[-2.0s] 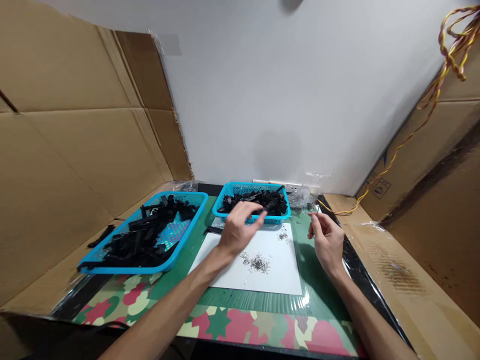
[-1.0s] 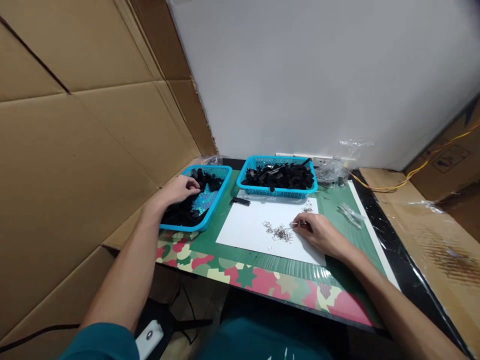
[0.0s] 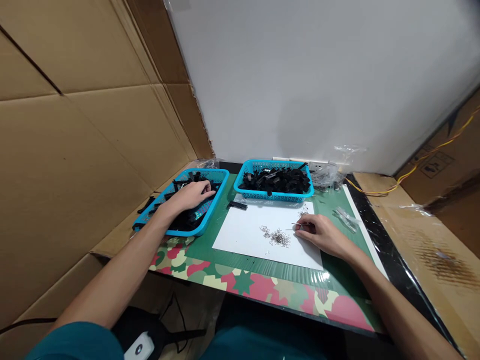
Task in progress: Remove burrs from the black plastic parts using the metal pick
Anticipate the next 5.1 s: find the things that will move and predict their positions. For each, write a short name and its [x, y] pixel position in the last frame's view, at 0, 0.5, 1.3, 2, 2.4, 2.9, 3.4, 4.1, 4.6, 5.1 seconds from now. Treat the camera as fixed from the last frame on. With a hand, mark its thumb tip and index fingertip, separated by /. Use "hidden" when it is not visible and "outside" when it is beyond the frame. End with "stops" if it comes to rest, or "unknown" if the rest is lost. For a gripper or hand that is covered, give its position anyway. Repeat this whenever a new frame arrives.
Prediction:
thin metal pick: [298, 225] [298, 223] [298, 221] [302, 208] [309, 204] [296, 210] [294, 217] [303, 219] stops
black plastic part: hidden hidden [188, 179] [280, 204] [287, 211] [288, 210] [287, 212] [285, 223] stops
left hand: [215, 191]/[210, 193] [202, 186]/[207, 187] [193, 181]/[194, 179] [279, 195]/[278, 197] [284, 209]/[282, 210] [292, 219]/[292, 221] [289, 221]/[290, 223] [293, 231]/[296, 224] stops
right hand: [296, 230]/[296, 233] [297, 227]/[299, 234] [300, 223]/[303, 232] [302, 213]/[305, 220] [303, 209]/[306, 214] [290, 214]/[292, 218] [293, 218]/[291, 220] [299, 220]/[299, 225] stops

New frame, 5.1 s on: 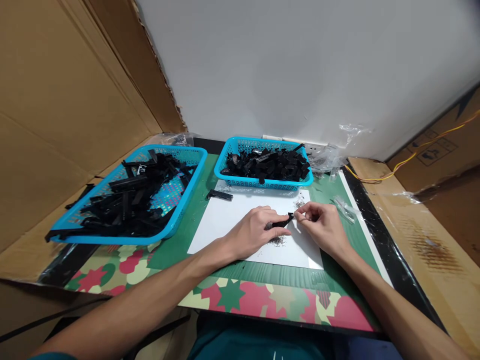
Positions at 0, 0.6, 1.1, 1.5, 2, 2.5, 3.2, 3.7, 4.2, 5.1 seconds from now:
thin metal pick: [299, 214] [307, 251] [303, 254] [301, 257] [299, 258] [302, 258] [308, 239] [307, 237] [293, 224] [294, 225]
black plastic part: [280, 222] [289, 216] [289, 217] [291, 218] [292, 219] [294, 221] [289, 217] [286, 219] [282, 224] [288, 221]
left hand: [292, 233]/[293, 220] [278, 221]/[280, 224] [277, 219]/[282, 222] [279, 217]/[282, 220] [278, 218]/[283, 221] [279, 221]/[285, 222] [286, 221]/[285, 218] [288, 226]/[287, 218] [285, 228]/[284, 224] [285, 228]/[283, 225]
right hand: [297, 214]/[297, 220] [291, 232]/[294, 245] [294, 231]/[298, 247] [293, 231]/[300, 251] [293, 232]/[300, 250] [292, 234]/[300, 252] [295, 223]/[291, 223] [299, 222]/[293, 224] [289, 225]/[286, 228] [286, 226]/[291, 233]

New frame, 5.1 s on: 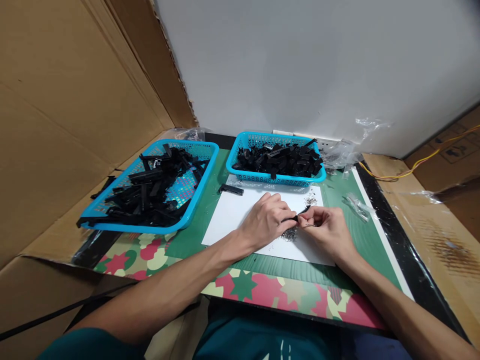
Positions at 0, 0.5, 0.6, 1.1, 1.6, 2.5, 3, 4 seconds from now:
thin metal pick: [305, 219] [312, 205] [315, 202] [312, 200] [311, 201] [325, 202] [324, 201] [320, 208]
black plastic part: [299, 215] [298, 214] [299, 213] [296, 216] [294, 214] [295, 200] [294, 197] [308, 200]
left hand: [296, 222]/[294, 220] [300, 224]/[295, 217] [300, 224]/[295, 218] [299, 224]/[293, 221] [297, 221]/[295, 221] [296, 205]/[299, 201] [296, 207]/[303, 205] [309, 211]/[309, 215]
right hand: [297, 220]/[302, 227] [309, 208]/[303, 209] [314, 204]/[303, 204] [304, 205]/[303, 212] [301, 208]/[300, 218] [319, 205]/[318, 208] [315, 201]/[313, 209] [315, 205]/[307, 208]

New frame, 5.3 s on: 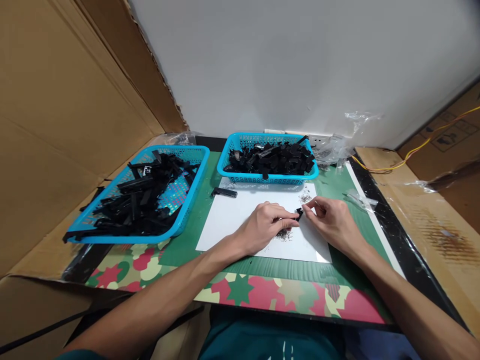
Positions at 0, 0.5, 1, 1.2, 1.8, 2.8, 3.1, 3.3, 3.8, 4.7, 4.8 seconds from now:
thin metal pick: [309, 208] [306, 212] [312, 199] [314, 195] [308, 205] [311, 198] [316, 193] [311, 198] [311, 198] [325, 183] [325, 183]
black plastic part: [295, 215] [294, 217] [296, 215] [297, 213] [297, 215] [296, 214] [297, 214] [298, 214] [298, 215] [285, 166] [290, 156]
left hand: [299, 221]/[302, 220] [299, 223]/[303, 222] [299, 222]/[302, 219] [298, 220]/[302, 220] [303, 228]/[303, 225] [299, 225]/[302, 221] [298, 224]/[302, 220] [298, 224]/[302, 220] [296, 223]/[302, 219] [295, 174]/[296, 167] [297, 161]/[298, 155]
right hand: [305, 207]/[309, 216] [303, 210]/[309, 220] [314, 199]/[305, 202] [317, 196]/[305, 196] [305, 208]/[305, 213] [315, 199]/[305, 199] [314, 193]/[312, 200] [308, 195]/[309, 203] [309, 195]/[308, 204] [324, 182]/[316, 183] [323, 183]/[313, 184]

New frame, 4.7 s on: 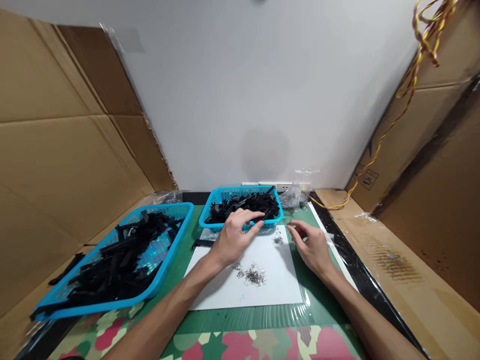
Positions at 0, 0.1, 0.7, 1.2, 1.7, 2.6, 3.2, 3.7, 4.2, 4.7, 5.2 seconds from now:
thin metal pick: [292, 227] [292, 227] [312, 213] [288, 250] [287, 249] [283, 243] [288, 239] [281, 242] [290, 244] stops
black plastic part: hidden hidden hidden hidden [128, 281] [202, 247] [275, 250] [270, 253] [273, 253] stops
left hand: [263, 223]/[266, 217] [264, 213]/[267, 207] [245, 204]/[250, 204] [145, 261]/[134, 264] [149, 283]/[141, 284] [199, 237]/[202, 228] [272, 255]/[279, 253] [275, 249]/[276, 258] [276, 260]/[278, 251] [279, 263]/[280, 256] [278, 262]/[283, 250]
right hand: [289, 227]/[286, 228] [289, 228]/[284, 229] [313, 217]/[304, 219] [286, 250]/[288, 254] [287, 250]/[290, 256] [283, 245]/[288, 255] [279, 240]/[286, 249] [274, 245]/[277, 252] [286, 248]/[288, 256] stops

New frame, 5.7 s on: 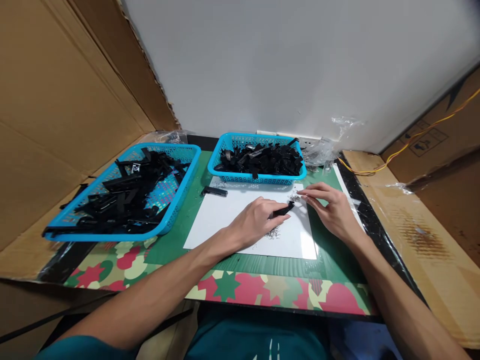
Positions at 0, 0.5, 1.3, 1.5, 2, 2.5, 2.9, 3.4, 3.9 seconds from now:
thin metal pick: [301, 195] [300, 199] [299, 199] [301, 196] [304, 190] [313, 185] [314, 187] [305, 195] [302, 197]
black plastic part: [283, 210] [286, 212] [285, 210] [285, 208] [285, 200] [285, 210] stops
left hand: [288, 217]/[292, 208] [289, 219]/[293, 212] [288, 217]/[296, 208] [289, 214]/[294, 206] [287, 208]/[291, 194] [288, 217]/[292, 207] stops
right hand: [304, 196]/[298, 199] [297, 193]/[303, 198] [294, 196]/[301, 201] [303, 190]/[304, 195] [305, 188]/[296, 192] [312, 185]/[306, 191] [308, 187]/[307, 195] [304, 190]/[308, 193] [300, 192]/[304, 198]

